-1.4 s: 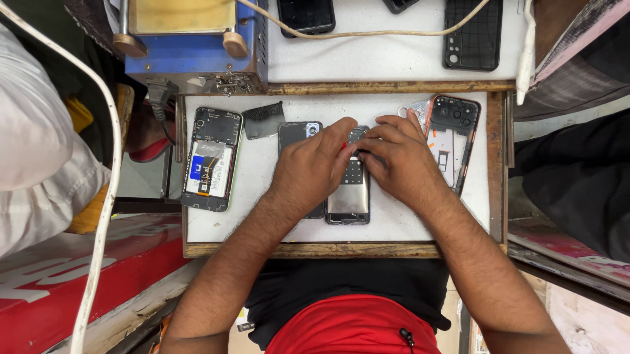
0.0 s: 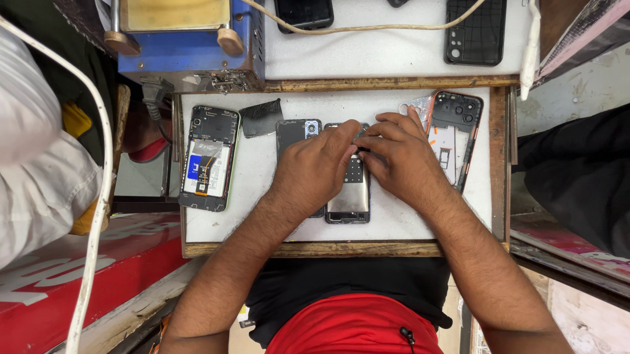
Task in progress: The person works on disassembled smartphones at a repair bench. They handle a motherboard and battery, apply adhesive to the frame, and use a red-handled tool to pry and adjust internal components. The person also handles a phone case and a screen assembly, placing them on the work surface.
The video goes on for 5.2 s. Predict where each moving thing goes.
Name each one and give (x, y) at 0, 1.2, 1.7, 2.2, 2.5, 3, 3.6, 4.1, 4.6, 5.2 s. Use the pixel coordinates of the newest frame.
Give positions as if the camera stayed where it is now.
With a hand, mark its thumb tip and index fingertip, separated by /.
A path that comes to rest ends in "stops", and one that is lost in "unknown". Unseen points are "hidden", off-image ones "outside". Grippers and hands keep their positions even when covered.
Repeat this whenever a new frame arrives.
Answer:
red-handled screwdriver: hidden hidden hidden hidden (308, 140) (279, 150) (279, 152) (319, 145) (330, 148) (302, 147)
left hand: (353, 150)/(356, 124) (357, 147)/(371, 132) (355, 145)/(368, 128) (351, 147)/(365, 120) (316, 143)/(299, 107) (288, 150)/(259, 123) (290, 150)/(262, 123) (326, 149)/(311, 115) (328, 157)/(330, 131) (314, 149)/(295, 123)
right hand: (362, 160)/(360, 143) (368, 154)/(364, 141) (366, 156)/(363, 142) (365, 158)/(361, 142) (363, 159)/(356, 145) (355, 153)/(353, 149) (354, 152)/(351, 146) (366, 152)/(351, 141) (365, 152)/(354, 141) (347, 163)/(344, 148)

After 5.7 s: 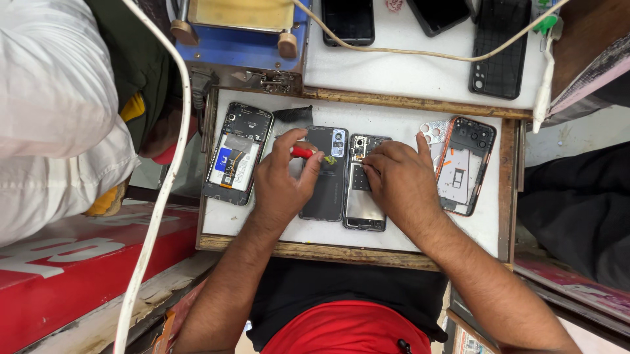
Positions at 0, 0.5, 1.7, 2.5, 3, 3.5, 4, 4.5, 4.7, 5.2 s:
left hand: (320, 155)/(302, 131) (321, 156)/(305, 132) (327, 151)/(311, 129) (322, 152)/(304, 131) (319, 151)/(300, 129) (310, 147)/(288, 126) (312, 147)/(291, 126) (319, 150)/(299, 128) stops

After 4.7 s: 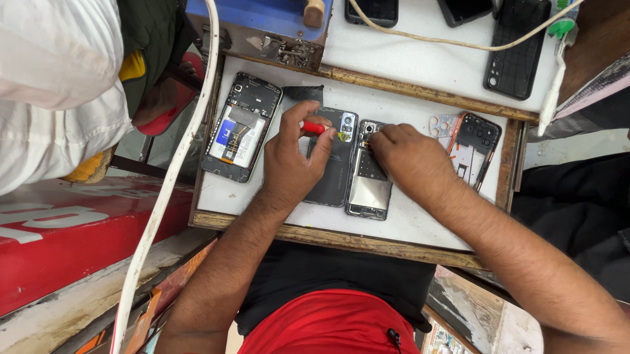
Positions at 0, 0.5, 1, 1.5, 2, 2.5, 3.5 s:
red-handled screwdriver: (322, 129) (322, 129) (323, 130) (320, 128) (352, 128) (357, 130) hidden
left hand: (330, 132)/(314, 105) (330, 132)/(315, 105) (331, 132)/(314, 104) (328, 130)/(313, 98) (356, 134)/(355, 95) (360, 136)/(362, 101) (371, 138)/(391, 112)
right hand: (379, 156)/(381, 143) (373, 150)/(378, 144) (366, 144)/(371, 138) (381, 147)/(378, 134) (388, 154)/(387, 126) stops

